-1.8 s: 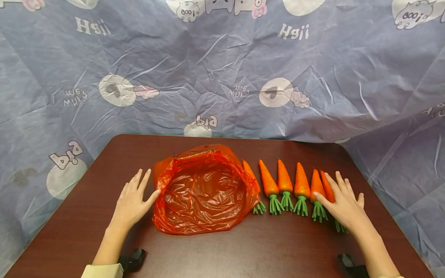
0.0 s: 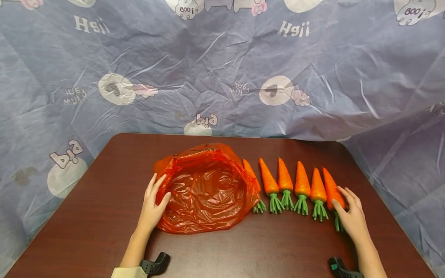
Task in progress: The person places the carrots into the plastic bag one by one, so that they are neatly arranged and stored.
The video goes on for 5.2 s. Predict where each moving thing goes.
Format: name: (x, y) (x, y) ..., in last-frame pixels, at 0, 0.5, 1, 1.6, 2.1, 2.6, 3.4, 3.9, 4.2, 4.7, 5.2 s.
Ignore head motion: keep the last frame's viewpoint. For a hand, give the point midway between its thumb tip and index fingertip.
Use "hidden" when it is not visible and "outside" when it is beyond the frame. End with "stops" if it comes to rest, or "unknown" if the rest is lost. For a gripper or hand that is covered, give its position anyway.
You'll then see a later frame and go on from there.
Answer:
orange carrot with green top: (334, 196) (335, 197) (336, 198) (339, 198) (335, 195) (329, 192) (303, 191) (287, 196) (275, 200) (256, 204) (234, 210)
right hand: (341, 193) (342, 197) (343, 198) (346, 198) (343, 195) (336, 190) (310, 189) (292, 192) (280, 196) (260, 202) (237, 208)

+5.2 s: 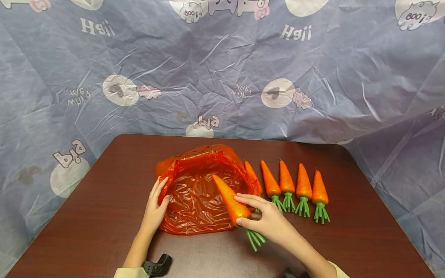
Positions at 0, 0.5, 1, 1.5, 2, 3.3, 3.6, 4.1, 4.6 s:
orange carrot with green top: (237, 210) (214, 213) (198, 209) (187, 202) (178, 196) (173, 195) stops
right hand: (239, 209) (215, 212) (199, 208) (187, 201) (179, 193) (175, 192) (175, 192) (178, 194) (176, 195)

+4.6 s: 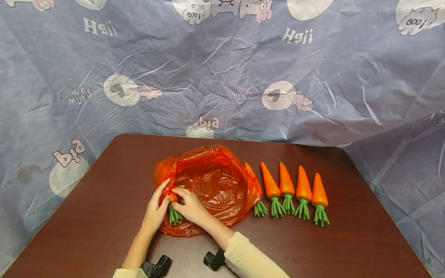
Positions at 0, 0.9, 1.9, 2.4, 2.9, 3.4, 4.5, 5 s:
right hand: (176, 196) (184, 193) (202, 190) (216, 189) (235, 187) (257, 187) (310, 186) (320, 183)

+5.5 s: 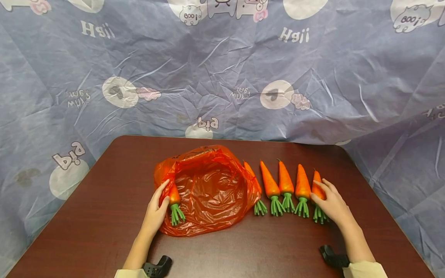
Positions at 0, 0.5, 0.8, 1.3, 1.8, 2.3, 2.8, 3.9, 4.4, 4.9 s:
orange carrot with green top: (318, 192) (318, 194) (319, 194) (321, 192) (319, 190) (313, 192) (304, 194) (267, 205) (249, 211) (234, 213)
right hand: (318, 187) (319, 194) (321, 194) (323, 192) (320, 190) (313, 190) (303, 193) (269, 208) (252, 215) (236, 216)

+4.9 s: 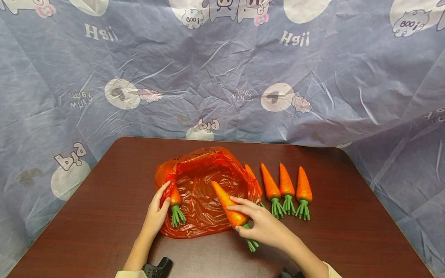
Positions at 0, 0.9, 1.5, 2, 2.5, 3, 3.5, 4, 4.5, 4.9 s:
orange carrot with green top: (235, 214) (207, 202) (193, 196) (186, 193) stops
right hand: (237, 218) (209, 206) (193, 197) (187, 194) (185, 195) (184, 197) (189, 196) (193, 192) (196, 191) (199, 191)

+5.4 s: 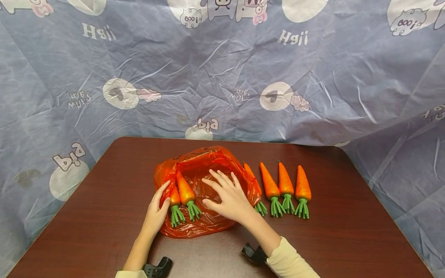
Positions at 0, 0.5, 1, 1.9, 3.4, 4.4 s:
right hand: (207, 190) (222, 190) (239, 190) (278, 184) (303, 190) (305, 190)

